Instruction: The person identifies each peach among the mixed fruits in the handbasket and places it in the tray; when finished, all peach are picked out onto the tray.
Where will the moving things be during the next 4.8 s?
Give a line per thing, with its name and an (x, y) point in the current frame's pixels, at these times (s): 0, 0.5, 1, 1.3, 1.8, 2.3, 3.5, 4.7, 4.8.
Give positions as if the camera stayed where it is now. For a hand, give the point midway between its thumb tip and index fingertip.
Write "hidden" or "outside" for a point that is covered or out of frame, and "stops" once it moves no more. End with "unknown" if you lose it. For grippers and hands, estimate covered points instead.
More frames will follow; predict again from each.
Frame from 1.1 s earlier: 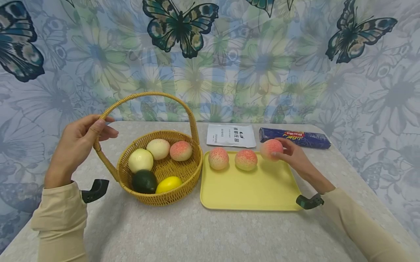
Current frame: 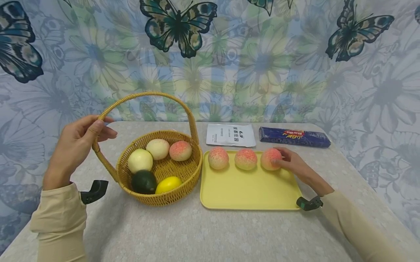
right hand: (267, 154) (268, 153) (267, 141) (251, 133) (215, 139) (193, 143) (163, 143) (160, 140) (160, 141)

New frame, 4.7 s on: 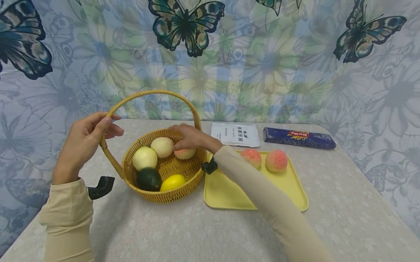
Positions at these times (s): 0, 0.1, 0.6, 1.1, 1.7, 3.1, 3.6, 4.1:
right hand: (165, 138) (166, 139) (166, 140) (165, 139) (165, 140) (172, 151) (171, 151) (177, 148)

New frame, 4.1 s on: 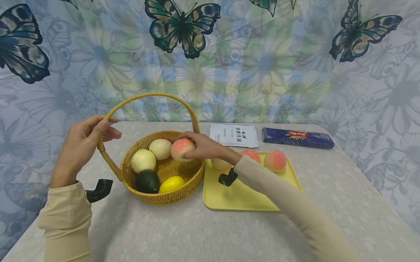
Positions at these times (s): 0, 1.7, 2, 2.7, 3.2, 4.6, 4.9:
pink and cream peach: (183, 150) (219, 165) (222, 172) (223, 183) stops
right hand: (174, 147) (214, 163) (218, 169) (217, 180) (217, 178) (214, 165) (208, 157)

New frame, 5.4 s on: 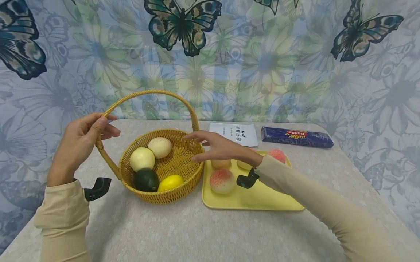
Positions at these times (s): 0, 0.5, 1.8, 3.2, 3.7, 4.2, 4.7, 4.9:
right hand: (183, 148) (167, 139) (149, 133) (150, 143) stops

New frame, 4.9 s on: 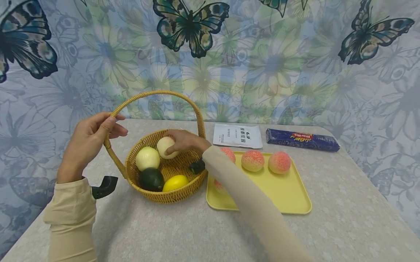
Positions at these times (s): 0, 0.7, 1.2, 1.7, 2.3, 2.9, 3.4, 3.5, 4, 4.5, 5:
cream peach with pink speckles: (167, 147) (169, 142) (177, 148) (184, 147) (202, 152) (224, 156) (240, 159) (243, 160) (253, 169) (257, 182) (259, 183)
right hand: (159, 145) (161, 142) (166, 146) (175, 145) (195, 150) (217, 154) (234, 157) (237, 158) (247, 167) (252, 179) (253, 181)

